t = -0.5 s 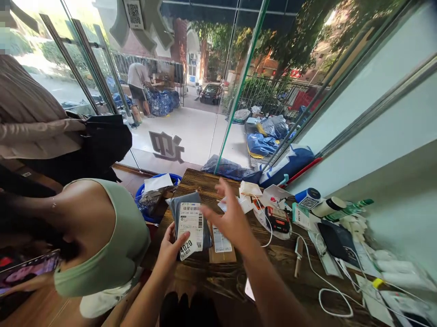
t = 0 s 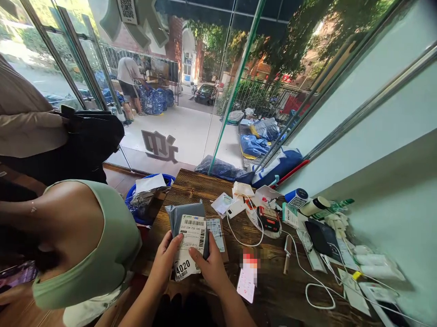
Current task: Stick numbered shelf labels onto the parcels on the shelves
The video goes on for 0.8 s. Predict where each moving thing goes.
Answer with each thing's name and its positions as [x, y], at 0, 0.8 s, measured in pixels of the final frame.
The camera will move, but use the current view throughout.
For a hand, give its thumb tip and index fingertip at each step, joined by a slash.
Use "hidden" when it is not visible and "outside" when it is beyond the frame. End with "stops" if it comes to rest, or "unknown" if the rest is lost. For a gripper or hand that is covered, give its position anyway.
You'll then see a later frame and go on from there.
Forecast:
grey parcel labelled 4020: [189, 240] [213, 256]
left hand: [185, 233]/[180, 230] [198, 246]/[189, 239]
right hand: [191, 246]/[197, 229] [217, 260]/[219, 249]

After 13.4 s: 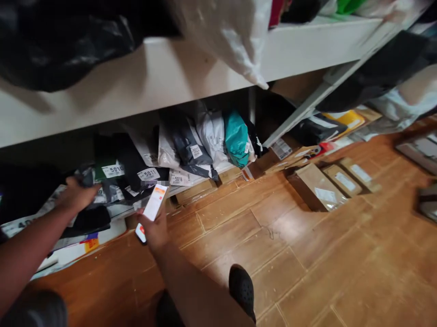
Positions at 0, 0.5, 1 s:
smartphone: [152, 213] [203, 221] [245, 191]
right hand: [133, 213]/[148, 203] [191, 216]/[197, 209] [235, 189]/[233, 182]

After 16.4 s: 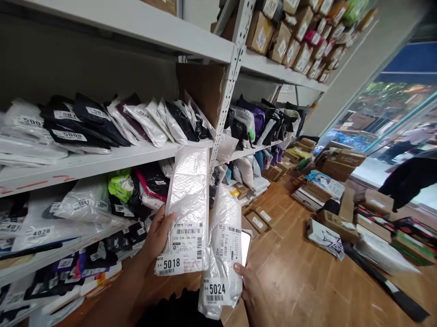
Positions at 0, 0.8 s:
smartphone: [244, 249] [250, 242]
white bubble mailer labelled 5024: [223, 253] [228, 243]
white bubble mailer labelled 5018: [186, 213] [187, 200]
left hand: [174, 211]/[177, 208] [176, 198]/[177, 197]
right hand: [234, 265]/[226, 240] [241, 257]/[230, 233]

